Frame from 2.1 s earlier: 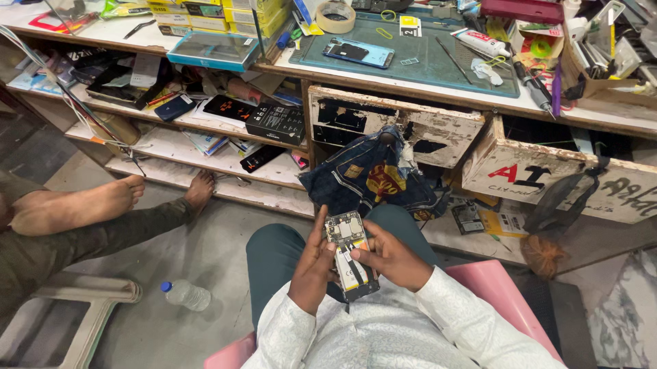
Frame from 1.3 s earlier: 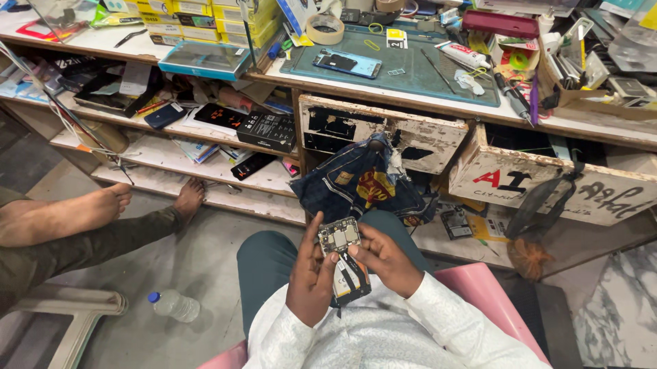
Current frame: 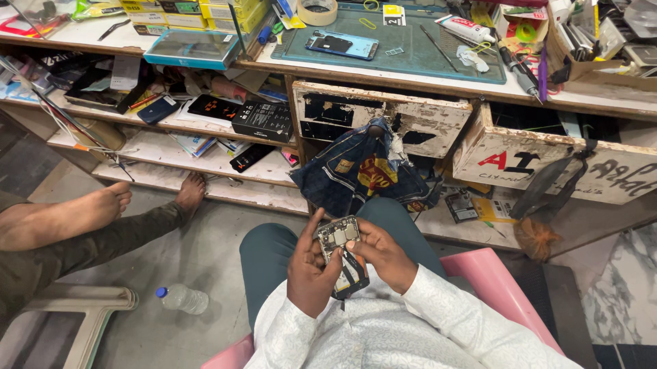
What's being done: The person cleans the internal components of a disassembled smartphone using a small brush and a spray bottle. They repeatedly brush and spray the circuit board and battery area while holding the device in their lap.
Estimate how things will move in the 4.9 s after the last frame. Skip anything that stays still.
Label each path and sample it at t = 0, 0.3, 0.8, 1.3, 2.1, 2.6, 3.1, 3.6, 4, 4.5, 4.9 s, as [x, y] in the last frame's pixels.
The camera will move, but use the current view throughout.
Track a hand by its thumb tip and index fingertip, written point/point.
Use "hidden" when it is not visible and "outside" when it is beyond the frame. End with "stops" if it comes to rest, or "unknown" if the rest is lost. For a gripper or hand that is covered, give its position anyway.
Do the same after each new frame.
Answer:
disassembled smartphone: [343, 256] [344, 257] [346, 258] [339, 260] [344, 253] [345, 251] [341, 258] [336, 253] [334, 254] [329, 254] [329, 254]
left hand: [341, 254]/[320, 210] [340, 252]/[321, 210] [342, 252]/[328, 217] [326, 240]/[325, 222] [339, 250]/[342, 239] [335, 250]/[339, 239] [330, 246]/[330, 239] [313, 232]/[318, 228] [320, 235]/[324, 234] stops
right hand: [348, 243]/[335, 229] [348, 246]/[334, 224] [349, 243]/[337, 231] [340, 247]/[329, 229] [346, 250]/[342, 235] [350, 253]/[347, 240] [342, 256]/[338, 218] [345, 243]/[333, 236] [347, 239]/[332, 235] [344, 249]/[330, 238] [344, 246]/[329, 228]

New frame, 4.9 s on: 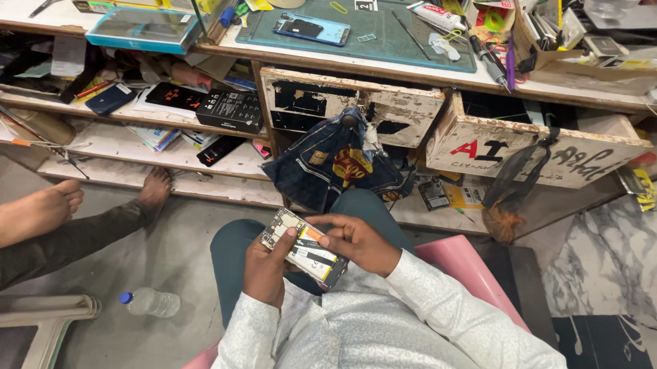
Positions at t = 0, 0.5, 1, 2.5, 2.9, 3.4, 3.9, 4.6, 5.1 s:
disassembled smartphone: [305, 249] [299, 245] [308, 253] [307, 262] [308, 262] [309, 261] [312, 263] [316, 262] [310, 259]
gray precision screwdriver: [491, 64] [491, 64] [491, 64] [491, 64] [491, 64] [493, 67] [423, 45] [314, 10] [322, 13]
left hand: [291, 230]/[296, 229] [284, 230]/[292, 227] [292, 230]/[305, 225] [291, 233]/[306, 224] [290, 233]/[306, 225] [292, 233]/[307, 223] [296, 234]/[311, 226] [300, 231]/[315, 224] [293, 229]/[309, 221]
right hand: [321, 241]/[305, 222] [320, 245]/[309, 228] [349, 119]/[351, 105] [445, 9]/[444, 10] [495, 36]/[499, 30] [493, 65]/[502, 51] outside/[416, 12] [314, 39]/[327, 23] [322, 41]/[326, 21]

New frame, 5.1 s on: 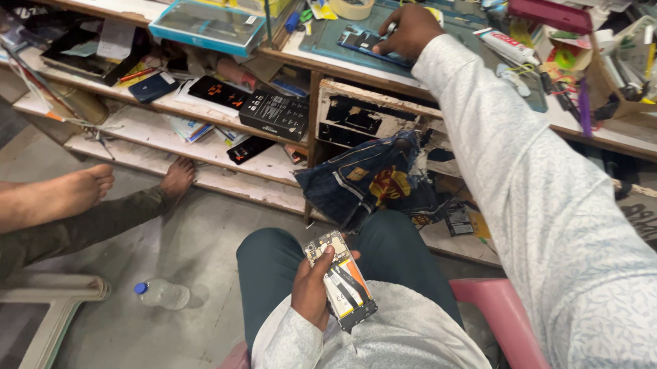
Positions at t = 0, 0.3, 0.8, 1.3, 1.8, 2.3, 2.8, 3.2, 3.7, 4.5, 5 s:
disassembled smartphone: [341, 280] [336, 282] [342, 285] [352, 299] [353, 303] [354, 303] stops
black motherboard cover: [369, 41] [370, 39] [367, 154] [347, 267] [349, 272] [349, 273] [351, 270] [354, 276] [353, 284] [346, 271] [351, 272]
gray precision screwdriver: [392, 28] [392, 16] [399, 128] [371, 245] [374, 258] [373, 260] [372, 261] [394, 255] [395, 263] [476, 39] [445, 32]
left hand: [328, 247]/[342, 239] [295, 242]/[338, 236] [292, 245]/[349, 244] [298, 252]/[361, 252] [307, 251]/[368, 259] [306, 252]/[367, 261] [343, 257]/[363, 263] [358, 272]/[368, 271] [365, 282]/[376, 276] [350, 263]/[367, 262] [356, 266]/[370, 261]
right hand: [376, 53]/[384, 33] [374, 38]/[382, 24] [380, 149]/[381, 138] [354, 262]/[347, 251] [354, 273]/[350, 258] [353, 273]/[349, 257] [354, 270]/[347, 251] [371, 266]/[371, 266] [371, 277]/[374, 277] [471, 30]/[462, 31] [428, 36]/[459, 2]

